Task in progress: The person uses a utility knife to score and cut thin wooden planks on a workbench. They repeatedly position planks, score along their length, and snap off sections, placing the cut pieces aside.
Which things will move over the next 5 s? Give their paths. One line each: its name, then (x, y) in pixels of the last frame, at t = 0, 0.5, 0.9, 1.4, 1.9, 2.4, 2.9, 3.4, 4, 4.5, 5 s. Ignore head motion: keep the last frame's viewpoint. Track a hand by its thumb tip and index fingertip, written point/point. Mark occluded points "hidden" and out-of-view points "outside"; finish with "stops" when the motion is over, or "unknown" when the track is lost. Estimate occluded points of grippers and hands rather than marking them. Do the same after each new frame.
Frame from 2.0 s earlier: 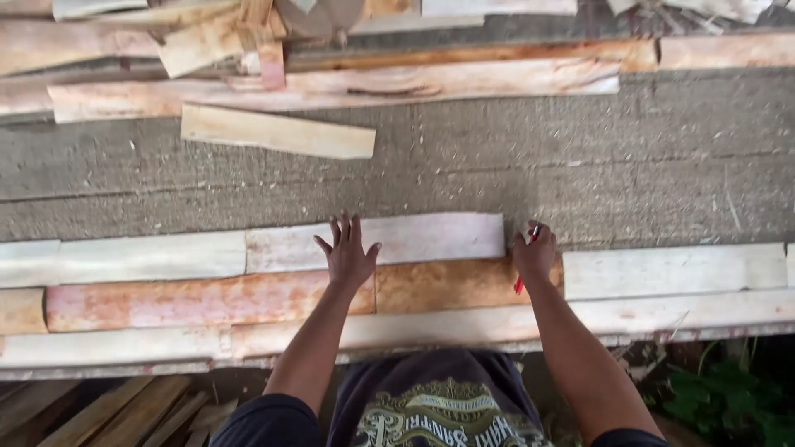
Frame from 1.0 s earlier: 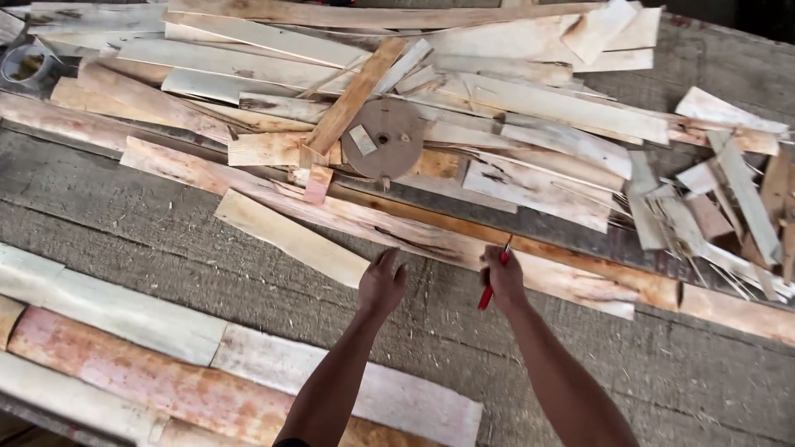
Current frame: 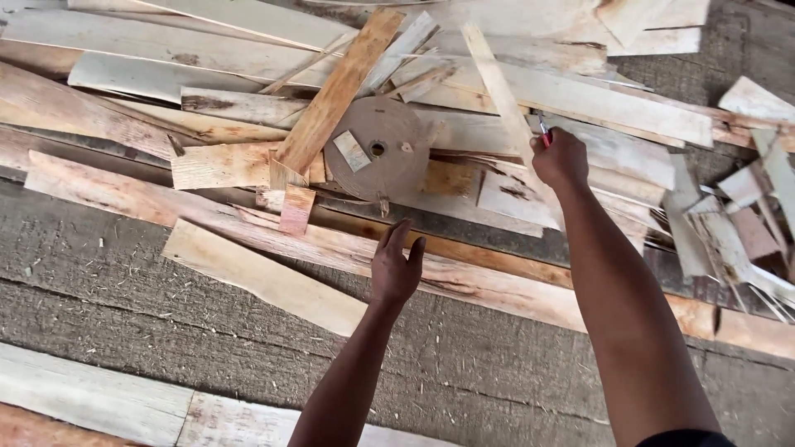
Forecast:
red utility knife: (545, 138) (542, 271) (531, 329) (525, 255) (476, 185) (499, 160) (604, 188) (662, 230) (541, 427) outside (502, 445)
pale wooden plank with dark knot: (342, 119) (342, 119) (342, 119) (342, 119) (342, 119) (456, 110) (585, 141) (571, 140) (407, 392) outside (471, 420)
narrow pale wood strip: (509, 112) (510, 212) (500, 273) (609, 170) (643, 210) stops
left hand: (421, 240)/(411, 222) (435, 336)/(425, 316) (435, 398)/(424, 377) (430, 343)/(421, 324) (418, 287)/(415, 274) (411, 289)/(406, 274) (473, 238)/(444, 201) (507, 272)/(489, 246) (388, 416)/(383, 386) outside outside
right hand: (537, 138)/(545, 144) (523, 233)/(524, 237) (515, 297)/(517, 298) (528, 219)/(526, 217) (486, 147)/(484, 157) (518, 122)/(519, 125) (648, 161)/(653, 164) (719, 228)/(720, 228) (571, 393)/(572, 406) outside (494, 404)/(490, 396)

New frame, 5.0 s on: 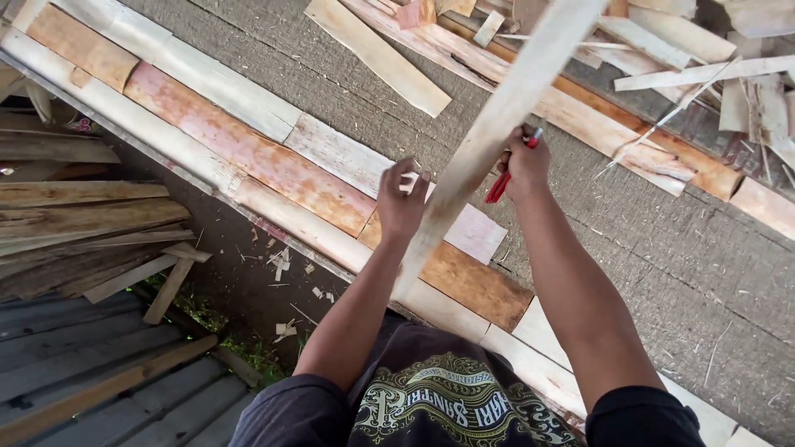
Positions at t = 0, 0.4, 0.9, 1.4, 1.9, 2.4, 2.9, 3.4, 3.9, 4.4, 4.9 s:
red utility knife: (512, 170) (452, 135) (522, 231) (523, 262) (532, 259) (518, 269) (505, 240) (492, 259) (481, 252) (478, 243) (479, 240)
pale wooden plank with dark knot: (497, 124) (402, 138) (348, 158) (355, 161) (365, 156) (377, 127) (445, 150) (397, 206) (413, 196) (407, 189) (405, 191)
left hand: (427, 176)/(412, 161) (398, 173)/(399, 170) (354, 188)/(354, 187) (362, 194)/(362, 191) (376, 182)/(374, 182) (378, 153)/(379, 155) (418, 138)/(426, 134) (415, 200)/(414, 205) (402, 178)/(386, 142) (388, 182)/(359, 153) (392, 184)/(360, 151)
right hand: (516, 129)/(515, 127) (427, 130)/(429, 112) (508, 225)/(515, 222) (509, 244)/(515, 240) (523, 239)/(525, 230) (497, 264)/(499, 251) (483, 237)/(499, 221) (463, 270)/(467, 218) (461, 258)/(467, 217) (456, 248)/(463, 210) (455, 249)/(462, 209)

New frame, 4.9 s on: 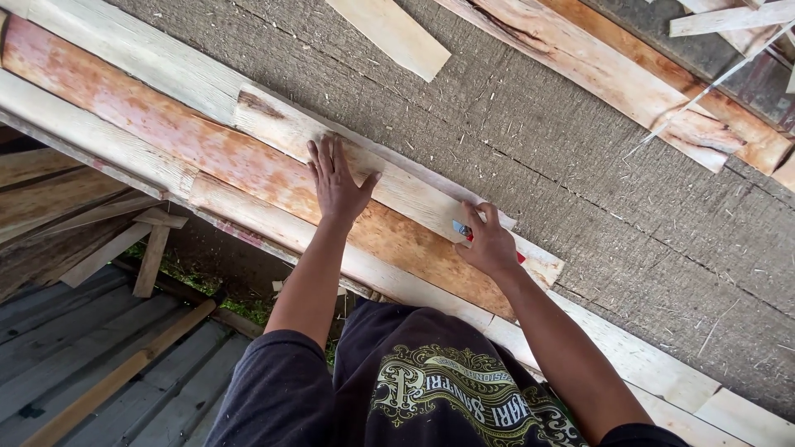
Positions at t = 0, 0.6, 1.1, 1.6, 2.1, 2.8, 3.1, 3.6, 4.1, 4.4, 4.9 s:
red utility knife: (484, 240) (482, 240) (498, 255) (522, 258) stops
left hand: (381, 178)/(337, 139) (382, 177)/(338, 137) (381, 187)/(338, 137) (382, 185)/(362, 137) stops
right hand: (458, 249)/(465, 202) (457, 248)/(464, 201) (468, 258)/(488, 212) (487, 271)/(514, 216) (497, 263)/(511, 217) (491, 263)/(512, 219) (492, 264)/(512, 219) (494, 267)/(521, 220) (495, 266)/(513, 224) stops

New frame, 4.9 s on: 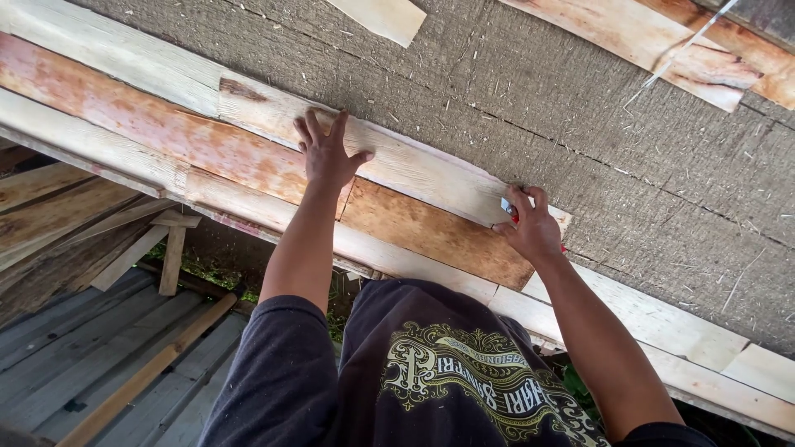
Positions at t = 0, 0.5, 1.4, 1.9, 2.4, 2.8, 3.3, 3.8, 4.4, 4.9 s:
red utility knife: (520, 220) (517, 219) (513, 215) (512, 216) (518, 214) (516, 209) (516, 211) (514, 209) (530, 217) (531, 195)
pale wooden plank with dark knot: (394, 163) (392, 162) (392, 158) (391, 158) (388, 158) (388, 157) (390, 159) (390, 161) (382, 156) (375, 152)
left hand: (372, 155)/(344, 110) (373, 157)/(345, 113) (354, 166)/(342, 111) (354, 166)/(341, 110) (355, 165)/(342, 110) (355, 165)/(343, 110) (357, 167)/(344, 112) (362, 162)/(324, 111) (375, 169)/(304, 122) (378, 166)/(306, 120)
right hand: (496, 232)/(512, 190) (495, 231)/(512, 190) (494, 228)/(511, 189) (494, 229)/(511, 188) (495, 227)/(515, 187) (496, 231)/(511, 186) (496, 227)/(511, 184) (498, 226)/(512, 187) (499, 229)/(513, 195) (512, 204)/(528, 180)

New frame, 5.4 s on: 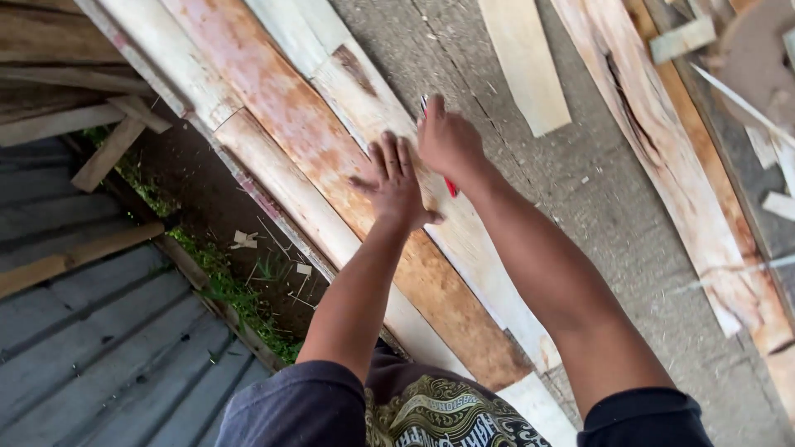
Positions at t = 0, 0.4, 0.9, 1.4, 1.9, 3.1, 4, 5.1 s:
red utility knife: (441, 161) (379, 58) (442, 126) (463, 158) (482, 187) (479, 178) (506, 226) (482, 209)
pale wooden plank with dark knot: (435, 205) (437, 198) (440, 195) (447, 198) (449, 204) (447, 205) (456, 208) (444, 195)
right hand: (421, 123)/(434, 110) (386, 68)/(389, 62) (414, 91)/(413, 86) (423, 124)/(432, 123) (442, 152)/(452, 147) (438, 141)/(451, 144) (464, 185)/(474, 183) (492, 224)/(493, 221)

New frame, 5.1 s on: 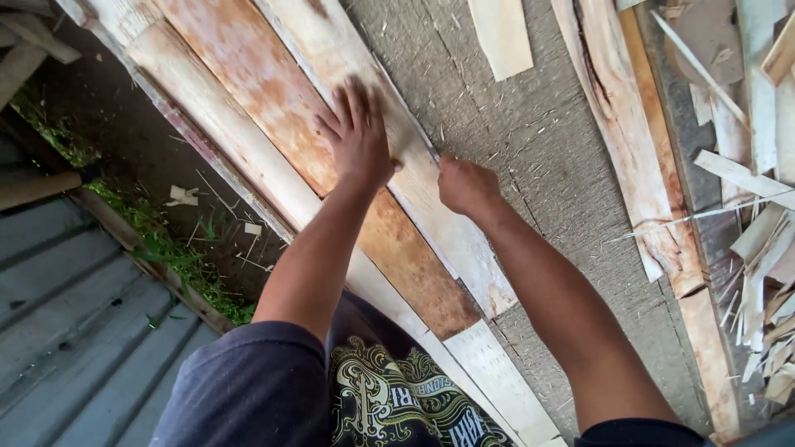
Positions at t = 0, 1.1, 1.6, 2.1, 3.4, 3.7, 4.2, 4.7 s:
red utility knife: (439, 160) (483, 225) (493, 246) (478, 222) (467, 213) (471, 220) (496, 261) (505, 236)
pale wooden plank with dark knot: (400, 143) (424, 190) (427, 186) (430, 182) (416, 175) (416, 175) (418, 177) (402, 144)
thin pinkish wood sliver: hidden (508, 261) (508, 261) (508, 261) (508, 261) (508, 261) (508, 261) (516, 242)
left hand: (403, 165)/(370, 83) (424, 188)/(395, 124) (424, 188)/(395, 128) (418, 183)/(391, 168) (422, 190)/(390, 118) (422, 190)/(391, 116) (420, 190)/(388, 117) (415, 188)/(383, 109)
right hand: (447, 175)/(448, 172) (455, 186)/(452, 181) (460, 201)/(462, 200) (482, 238)/(484, 234) (468, 224)/(473, 219) (474, 237)/(476, 233) (503, 280)/(504, 277) (489, 242)/(502, 236)

